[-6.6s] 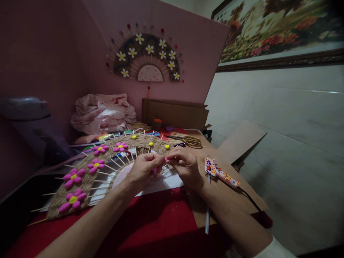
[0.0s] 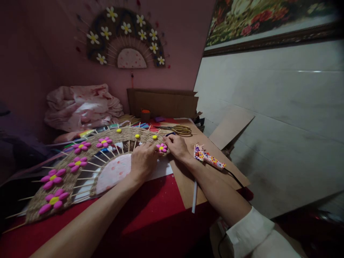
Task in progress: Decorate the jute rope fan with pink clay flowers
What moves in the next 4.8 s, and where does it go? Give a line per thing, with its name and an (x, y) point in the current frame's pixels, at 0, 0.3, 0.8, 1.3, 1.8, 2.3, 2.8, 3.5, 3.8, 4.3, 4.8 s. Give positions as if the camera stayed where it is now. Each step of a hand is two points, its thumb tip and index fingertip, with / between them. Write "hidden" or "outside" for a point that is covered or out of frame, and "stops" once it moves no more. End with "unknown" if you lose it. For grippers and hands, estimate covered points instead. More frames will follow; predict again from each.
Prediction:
left hand: (160, 151)/(158, 151) (151, 155)/(158, 150) (154, 157)/(161, 150) (153, 158)/(159, 152) (154, 161)/(159, 151) (161, 159)/(163, 151) (157, 154)/(159, 145) (156, 152)/(159, 148) (161, 158)/(159, 157) (164, 160)/(161, 152) (157, 153)/(159, 146)

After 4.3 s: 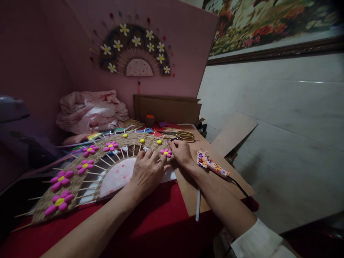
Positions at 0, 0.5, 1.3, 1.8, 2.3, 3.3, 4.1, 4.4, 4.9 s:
left hand: (169, 165)/(166, 157) (162, 158)/(164, 150) (139, 144)/(144, 143) (150, 153)/(153, 154) (146, 150)/(148, 152) (160, 160)/(163, 149) (162, 156)/(162, 146) (163, 156)/(162, 147) (160, 153)/(159, 149)
right hand: (168, 141)/(170, 150) (168, 141)/(169, 149) (170, 138)/(169, 144) (172, 138)/(173, 142) unknown

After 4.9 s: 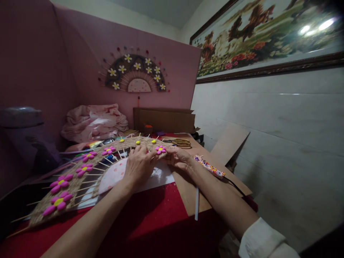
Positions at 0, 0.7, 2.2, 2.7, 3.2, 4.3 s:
left hand: (159, 156)/(158, 153) (156, 156)/(157, 150) (148, 145)/(150, 147) (155, 151)/(152, 152) (156, 154)/(153, 154) (156, 156)/(153, 155)
right hand: (164, 149)/(161, 147) (164, 149)/(160, 149) (158, 157)/(156, 158) (154, 157)/(153, 154) (155, 158)/(152, 157) (157, 157)/(156, 156)

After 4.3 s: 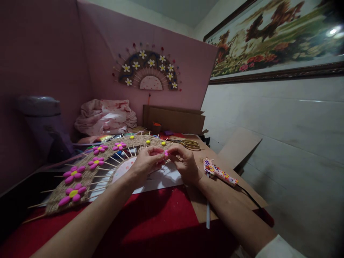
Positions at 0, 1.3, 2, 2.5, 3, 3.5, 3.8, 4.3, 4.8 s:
left hand: (168, 155)/(164, 153) (166, 149)/(162, 157) (169, 152)/(164, 164) (169, 153)/(163, 163) (168, 151)/(163, 165) (168, 152)/(163, 162) stops

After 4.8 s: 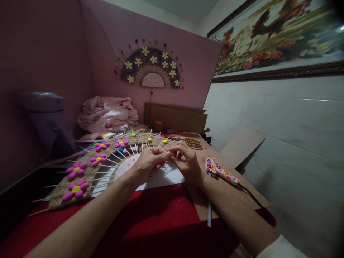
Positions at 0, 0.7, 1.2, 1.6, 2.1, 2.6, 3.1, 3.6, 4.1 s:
right hand: (169, 156)/(168, 153) (170, 156)/(169, 153) (169, 158)/(169, 153) (167, 142)/(166, 144) (120, 159)/(114, 160) (118, 157)/(120, 161) (120, 69)/(112, 72) (107, 177)/(101, 182) (101, 134)/(98, 138)

